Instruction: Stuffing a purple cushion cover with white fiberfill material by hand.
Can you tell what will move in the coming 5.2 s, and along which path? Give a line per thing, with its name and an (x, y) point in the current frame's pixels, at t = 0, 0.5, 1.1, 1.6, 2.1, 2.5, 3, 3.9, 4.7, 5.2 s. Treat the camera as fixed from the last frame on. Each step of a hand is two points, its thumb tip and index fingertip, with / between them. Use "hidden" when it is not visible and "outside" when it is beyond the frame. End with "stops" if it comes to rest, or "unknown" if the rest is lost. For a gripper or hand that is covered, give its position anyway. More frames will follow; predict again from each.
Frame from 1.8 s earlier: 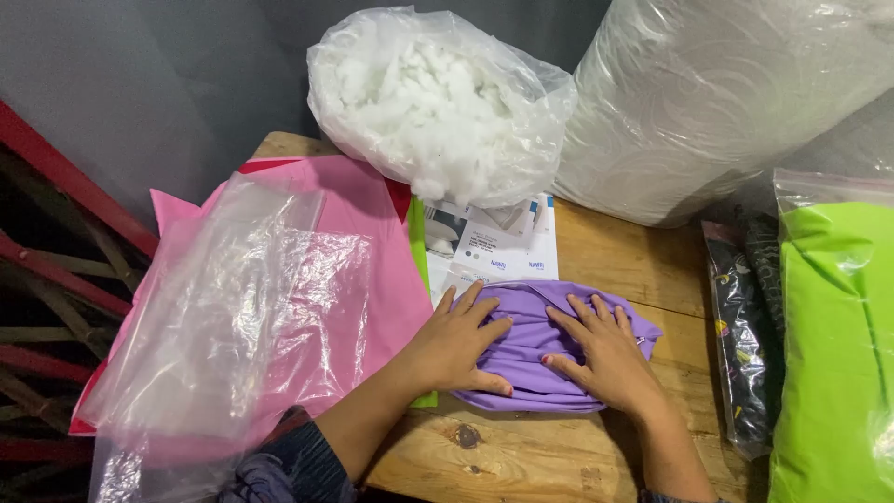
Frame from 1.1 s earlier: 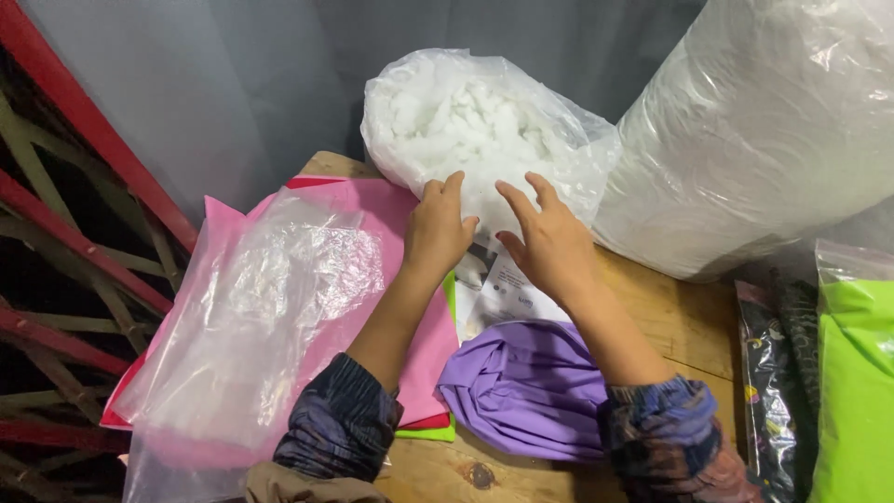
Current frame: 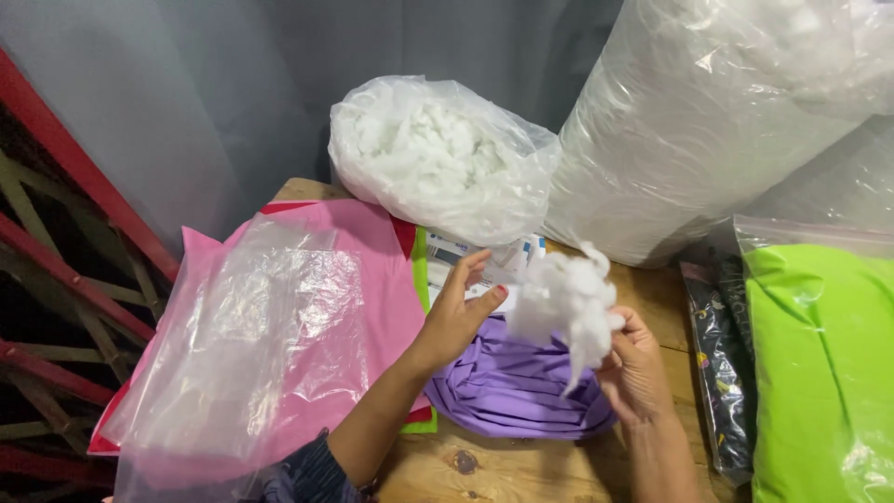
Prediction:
large clump of white fiberfill: (566, 302) (524, 327) (503, 331) (504, 334) (472, 304) (491, 328) (468, 307) (471, 308) (484, 329) (518, 352)
left hand: (503, 286)/(491, 253) (535, 379)/(516, 293) (511, 334)/(513, 318) (508, 330)/(506, 319) (473, 299)/(465, 290) (494, 331)/(491, 317) (472, 315)/(471, 299) (482, 316)/(462, 330) (494, 334)/(491, 317) (520, 372)/(522, 349)
right hand: (597, 326)/(607, 326) (536, 354)/(532, 348) (555, 351)/(564, 334) (579, 335)/(582, 329) (563, 343)/(563, 330) (519, 368)/(531, 327) (572, 348)/(568, 332) (581, 337)/(585, 325) (574, 338)/(578, 322) (556, 358)/(559, 322)

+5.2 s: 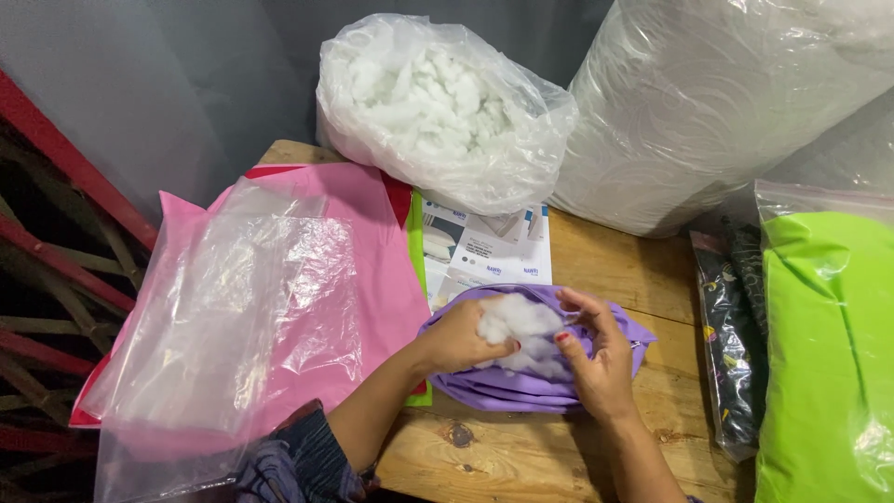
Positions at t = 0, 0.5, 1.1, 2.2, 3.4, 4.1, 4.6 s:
large clump of white fiberfill: (518, 327) (516, 330) (484, 318) (500, 327) (500, 341) (485, 322) (498, 330)
left hand: (520, 348)/(523, 323) (516, 334)/(516, 324) (498, 297)/(496, 286) (499, 318)/(496, 303) (518, 344)/(496, 325) (489, 298)/(471, 285) (508, 321)/(490, 304)
right hand: (559, 334)/(563, 295) (581, 314)/(583, 309) (499, 366)/(483, 347) (586, 312)/(587, 309) (525, 358)/(521, 327) (602, 304)/(593, 284) (537, 334)/(535, 320)

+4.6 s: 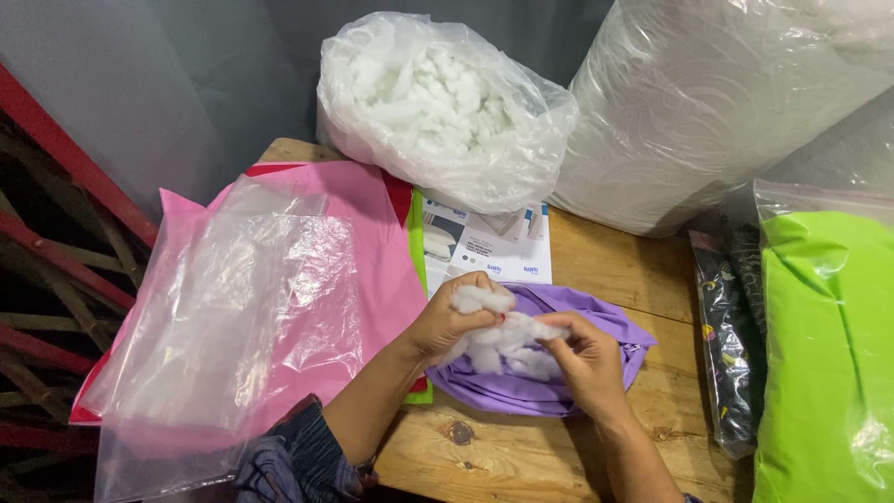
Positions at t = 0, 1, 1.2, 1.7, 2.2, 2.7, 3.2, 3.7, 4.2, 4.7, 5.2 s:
large clump of white fiberfill: (499, 328) (493, 328) (502, 330) (483, 316) (484, 315) (498, 325) (509, 338) (497, 321) (507, 327) (511, 330) (504, 324)
left hand: (509, 320)/(492, 303) (506, 330)/(501, 308) (509, 331)/(498, 310) (484, 292)/(468, 276) (494, 301)/(480, 284) (501, 307)/(496, 288) (518, 340)/(523, 312) (491, 297)/(491, 276) (496, 328)/(508, 282) (505, 319)/(508, 300) (489, 312)/(494, 275)
right hand: (538, 333)/(536, 319) (517, 348)/(522, 321) (553, 331)/(549, 324) (616, 304)/(619, 299) (495, 362)/(481, 331) (541, 332)/(546, 306) (538, 335)/(536, 323) (607, 310)/(614, 298) (558, 328)/(558, 307) (555, 330)/(556, 330) (582, 350)/(583, 344)

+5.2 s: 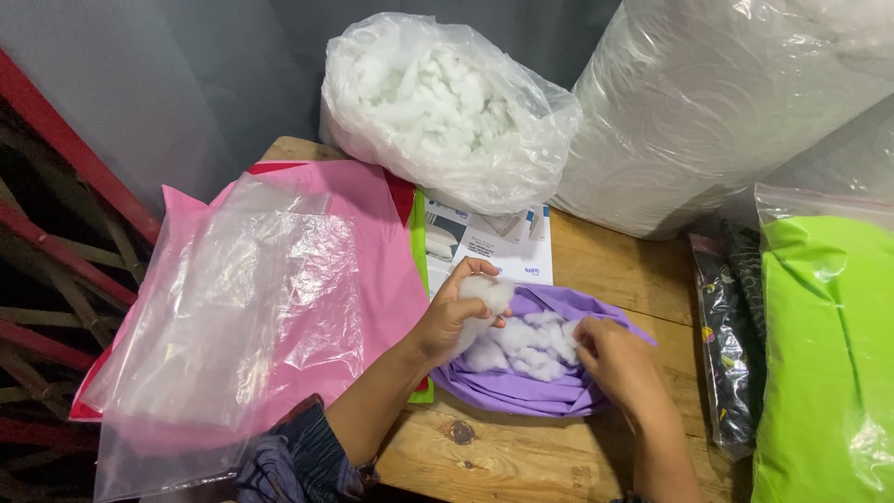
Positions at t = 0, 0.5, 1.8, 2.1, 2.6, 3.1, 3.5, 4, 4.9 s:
large clump of white fiberfill: (503, 326) (511, 335) (518, 332) (516, 331) (522, 338) (521, 331) (511, 325) (516, 328) (528, 327)
left hand: (489, 313)/(493, 277) (493, 325)/(501, 299) (518, 328)/(521, 300) (519, 326)/(514, 297) (513, 356)/(531, 288) (503, 327)/(505, 265) (492, 307)/(501, 271) (501, 319)/(511, 288) (501, 292)/(503, 280)
right hand: (580, 352)/(581, 345) (613, 340)/(602, 318) (558, 331)/(556, 308) (545, 334)/(549, 319) (530, 344)/(523, 337) (609, 314)/(612, 304) (581, 324)/(577, 309) (538, 342)/(538, 339) (594, 323)/(608, 322)

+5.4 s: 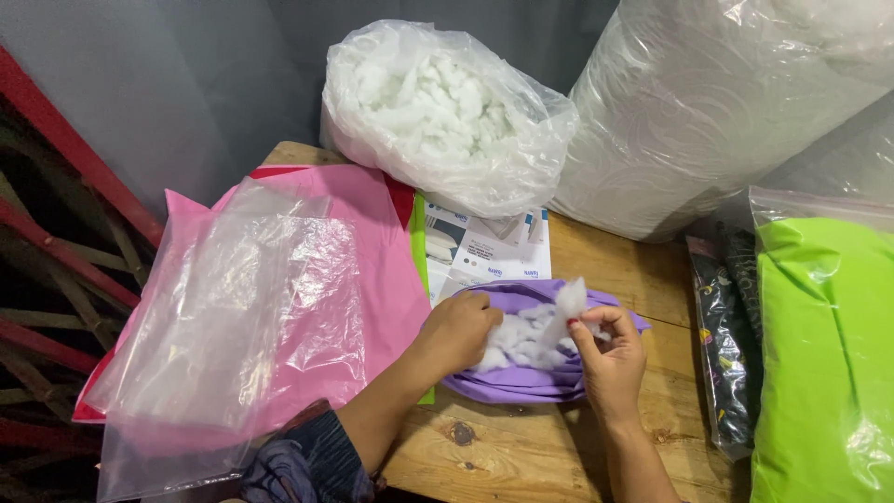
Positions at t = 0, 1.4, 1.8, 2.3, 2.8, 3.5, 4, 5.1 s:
small tuft of white fiberfill: hidden hidden hidden hidden hidden (472, 120) (533, 296) (502, 298)
left hand: (467, 332)/(481, 333) (499, 343)/(486, 331) (522, 349)/(517, 316) (509, 317)/(505, 300) (409, 133)/(404, 115) (467, 141)/(468, 105) (515, 284)/(527, 268) (510, 315)/(508, 291)
right hand: (573, 322)/(585, 321) (545, 339)/(537, 332) (540, 335)/(538, 321) (517, 321)/(513, 298) (451, 141)/(454, 107) (508, 128)/(504, 107) (571, 304)/(567, 273) (576, 320)/(585, 291)

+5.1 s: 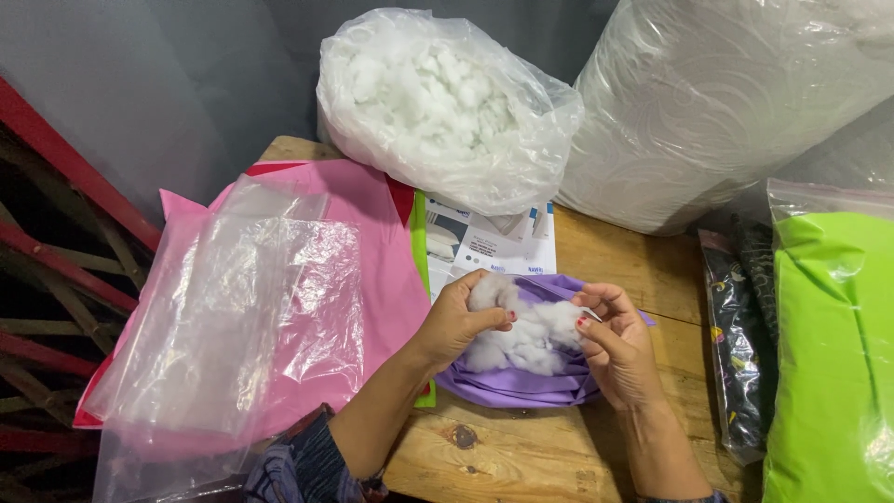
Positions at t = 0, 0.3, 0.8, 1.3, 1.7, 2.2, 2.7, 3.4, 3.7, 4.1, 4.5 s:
small tuft of white fiberfill: (503, 300) (511, 304) (506, 303) (513, 309) (501, 297) (480, 281) (498, 305) (512, 312) (518, 311) (542, 327) (542, 318)
left hand: (512, 319)/(509, 294) (521, 320)/(519, 294) (522, 323)/(519, 293) (521, 329)/(521, 302) (514, 318)/(513, 286) (495, 305)/(491, 268) (480, 316)/(513, 285) (493, 330)/(513, 306) (499, 328)/(520, 298) (525, 324)/(524, 324) (519, 315)/(519, 315)
right hand: (581, 323)/(590, 291) (558, 324)/(570, 294) (550, 327)/(553, 311) (541, 332)/(544, 312) (581, 316)/(592, 293) (612, 314)/(612, 300) (565, 330)/(554, 317) (562, 321)/(560, 300) (544, 331)/(550, 304) (537, 333)/(535, 323) (557, 324)/(557, 329)

